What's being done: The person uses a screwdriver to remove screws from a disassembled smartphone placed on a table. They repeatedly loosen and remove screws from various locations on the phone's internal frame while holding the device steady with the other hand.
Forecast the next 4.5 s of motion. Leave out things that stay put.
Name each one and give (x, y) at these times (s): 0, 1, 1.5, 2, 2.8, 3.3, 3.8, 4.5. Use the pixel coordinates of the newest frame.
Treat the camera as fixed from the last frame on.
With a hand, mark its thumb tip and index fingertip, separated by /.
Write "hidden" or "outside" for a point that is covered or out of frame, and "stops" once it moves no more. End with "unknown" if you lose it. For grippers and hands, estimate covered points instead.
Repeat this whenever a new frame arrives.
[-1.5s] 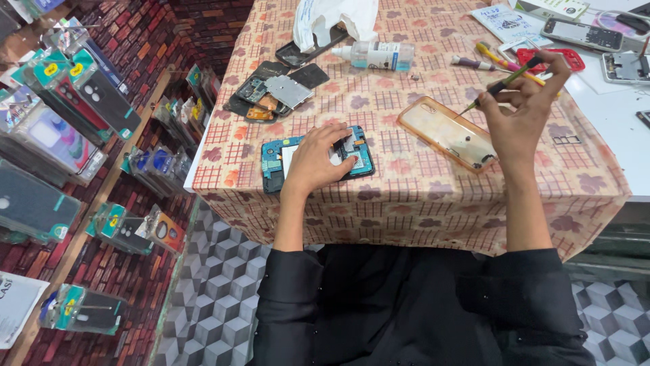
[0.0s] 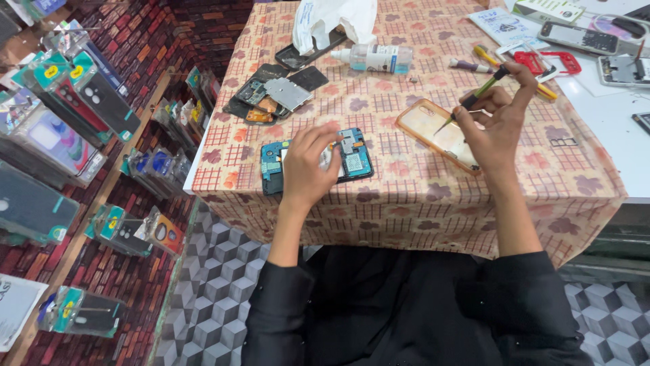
green and black precision screwdriver: (474, 97) (299, 100) (273, 113) (272, 117) (272, 119) (271, 120) (261, 130) (260, 125)
left hand: (335, 151)/(337, 140) (285, 189)/(272, 176) (285, 188)/(257, 174) (284, 188)/(260, 175) (284, 188)/(259, 179) stops
right hand: (458, 110)/(506, 71) (289, 109)/(319, 65) (265, 130)/(280, 82) (265, 135)/(280, 86) (265, 136)/(279, 87) (264, 136)/(277, 87) (263, 146)/(259, 102) (255, 141)/(256, 96)

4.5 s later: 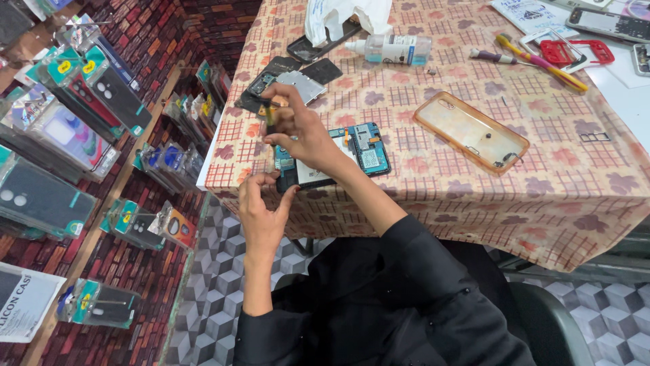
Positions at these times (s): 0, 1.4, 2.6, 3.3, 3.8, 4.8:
green and black precision screwdriver: (271, 124) (507, 80) (483, 80) (486, 77) (477, 72) (291, 135)
clear phone case with orange rim: (471, 132) (471, 132) (461, 136) stops
left hand: (295, 188)/(271, 182) (293, 187)/(280, 177) (293, 187)/(280, 177) (294, 188)/(279, 177) (293, 188)/(279, 179) (295, 188)/(255, 167)
right hand: (266, 140)/(267, 94) (492, 86)/(531, 47) (477, 86)/(517, 60) (481, 85)/(525, 58) (470, 84)/(518, 52) (291, 143)/(310, 103)

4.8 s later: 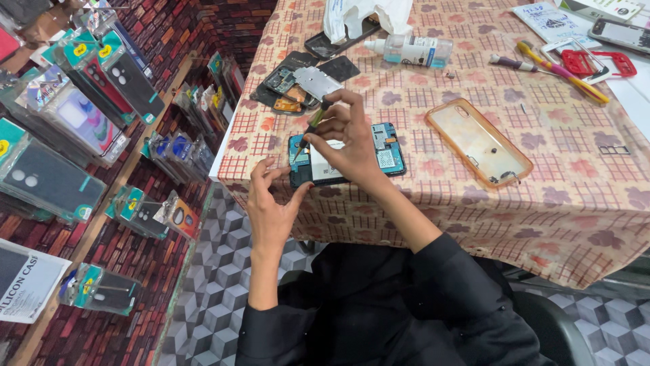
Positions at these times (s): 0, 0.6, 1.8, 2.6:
left hand: (309, 183)/(271, 159) (308, 185)/(290, 172) (310, 185)/(288, 165) (309, 184)/(288, 165)

